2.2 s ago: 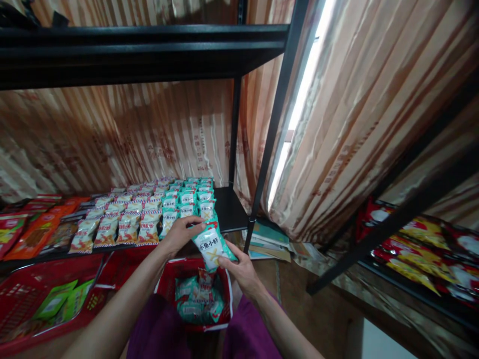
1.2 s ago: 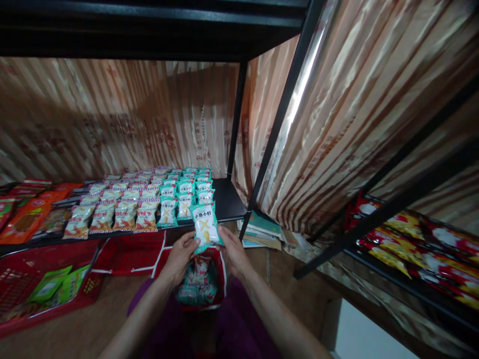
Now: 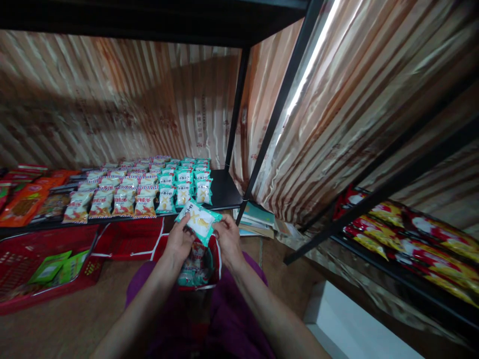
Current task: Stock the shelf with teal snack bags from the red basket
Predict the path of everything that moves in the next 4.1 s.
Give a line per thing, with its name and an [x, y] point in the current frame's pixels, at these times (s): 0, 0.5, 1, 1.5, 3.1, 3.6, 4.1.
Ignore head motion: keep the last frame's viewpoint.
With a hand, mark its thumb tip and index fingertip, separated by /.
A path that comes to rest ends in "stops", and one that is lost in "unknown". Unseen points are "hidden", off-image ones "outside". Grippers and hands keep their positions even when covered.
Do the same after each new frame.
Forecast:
teal snack bag: [199, 220] [203, 228] [208, 244] [202, 246] [227, 183] [225, 171] [219, 168]
left hand: [190, 215]/[189, 212] [195, 221]/[190, 215] [203, 236]/[195, 227] [202, 235]/[190, 224] unknown
right hand: [214, 225]/[217, 224] [221, 237]/[221, 241] [228, 253]/[230, 262] [221, 256]/[227, 268] [229, 185]/[234, 185] [228, 172]/[230, 172] [221, 168]/[223, 167]

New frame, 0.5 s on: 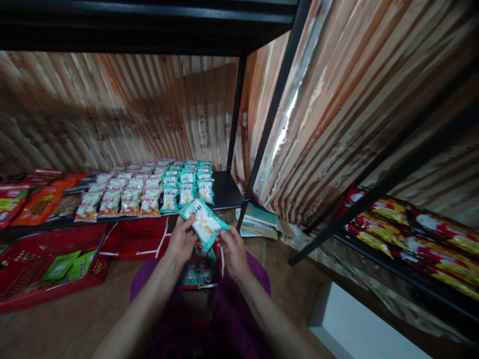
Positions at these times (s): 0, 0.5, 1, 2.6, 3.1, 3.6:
teal snack bag: [204, 222] [208, 236] [203, 239] [227, 183] [227, 172] [220, 169]
left hand: [196, 216]/[191, 211] [203, 229]/[196, 221] [203, 227]/[192, 218] unknown
right hand: [221, 231]/[220, 234] [226, 244]/[230, 254] [220, 248]/[226, 260] [230, 185]/[235, 185] [229, 173]/[231, 173] [223, 170]/[225, 169]

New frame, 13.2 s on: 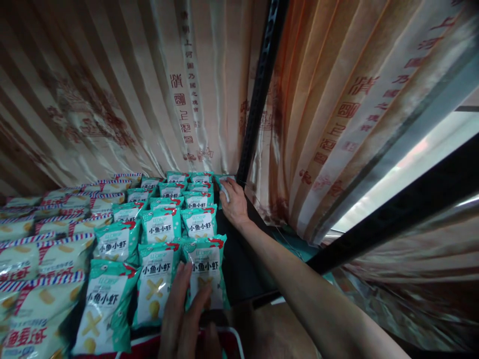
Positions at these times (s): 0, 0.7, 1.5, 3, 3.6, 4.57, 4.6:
teal snack bag: hidden [203, 273] [207, 268] [207, 254] stops
right hand: [223, 193]/[221, 182] [222, 220]/[222, 210] [204, 189]/[212, 181] [220, 233]/[215, 220] [211, 244]/[212, 231] [215, 253]/[222, 232] [216, 254]/[223, 232]

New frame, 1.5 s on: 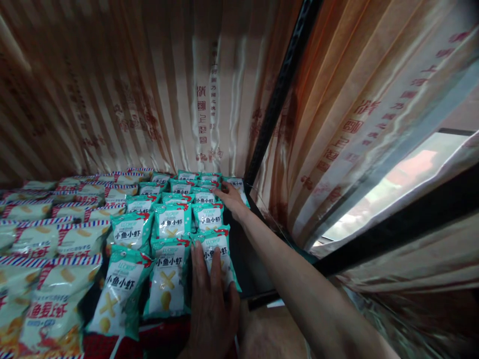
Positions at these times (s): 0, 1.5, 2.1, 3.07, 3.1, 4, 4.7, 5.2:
teal snack bag: [216, 261] [215, 249] [213, 245] [215, 247] [214, 248] [214, 257] stops
left hand: [224, 281]/[217, 251] [219, 269]/[222, 245] [215, 270]/[215, 243] [219, 283]/[218, 253] [219, 285]/[219, 255] outside/[192, 335] outside/[134, 319] [113, 339]/[132, 301]
right hand: [213, 188]/[220, 182] [229, 230]/[224, 218] [221, 239]/[220, 228] [224, 248]/[230, 230] [225, 248]/[231, 230] [211, 310]/[223, 273] [154, 310]/[164, 272] [152, 301]/[170, 260]

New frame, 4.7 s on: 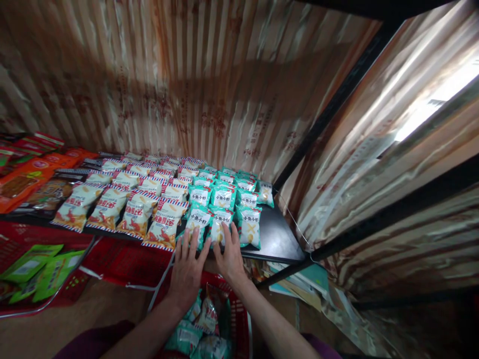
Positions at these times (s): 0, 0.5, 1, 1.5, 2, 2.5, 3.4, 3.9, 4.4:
teal snack bag: [195, 228] [197, 225] [199, 222] [200, 215] [196, 216] stops
left hand: [196, 256]/[210, 239] [195, 248]/[206, 232] [196, 242]/[205, 229] [200, 234]/[205, 220] [202, 237]/[207, 221] [207, 243]/[213, 226] [160, 247]/[156, 240] unknown
right hand: [217, 241]/[222, 224] [213, 237]/[226, 219] [218, 230]/[229, 213] [218, 228]/[231, 212] [215, 231]/[220, 213] [213, 233]/[218, 215] [166, 234]/[165, 215] [165, 228]/[166, 213] [166, 226]/[166, 211]

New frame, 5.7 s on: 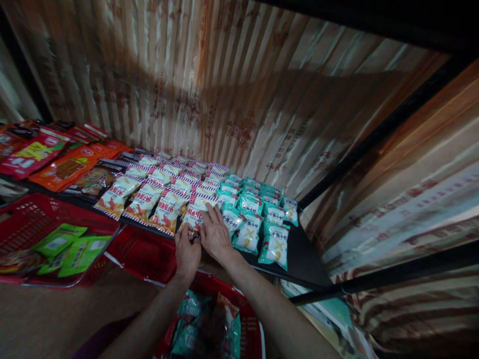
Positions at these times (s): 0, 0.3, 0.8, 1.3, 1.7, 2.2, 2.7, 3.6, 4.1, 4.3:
left hand: [194, 238]/[188, 223] [195, 240]/[186, 224] [196, 239]/[185, 224] [201, 231]/[188, 220] [199, 231]/[186, 222] [199, 229]/[186, 220] stops
right hand: [204, 227]/[200, 212] [209, 234]/[202, 217] [217, 232]/[212, 214] [229, 185]/[225, 178] [224, 174]/[223, 173] [221, 172]/[219, 175] [222, 172]/[221, 173] [204, 182]/[199, 182] [209, 176]/[207, 179] [208, 175]/[206, 178]

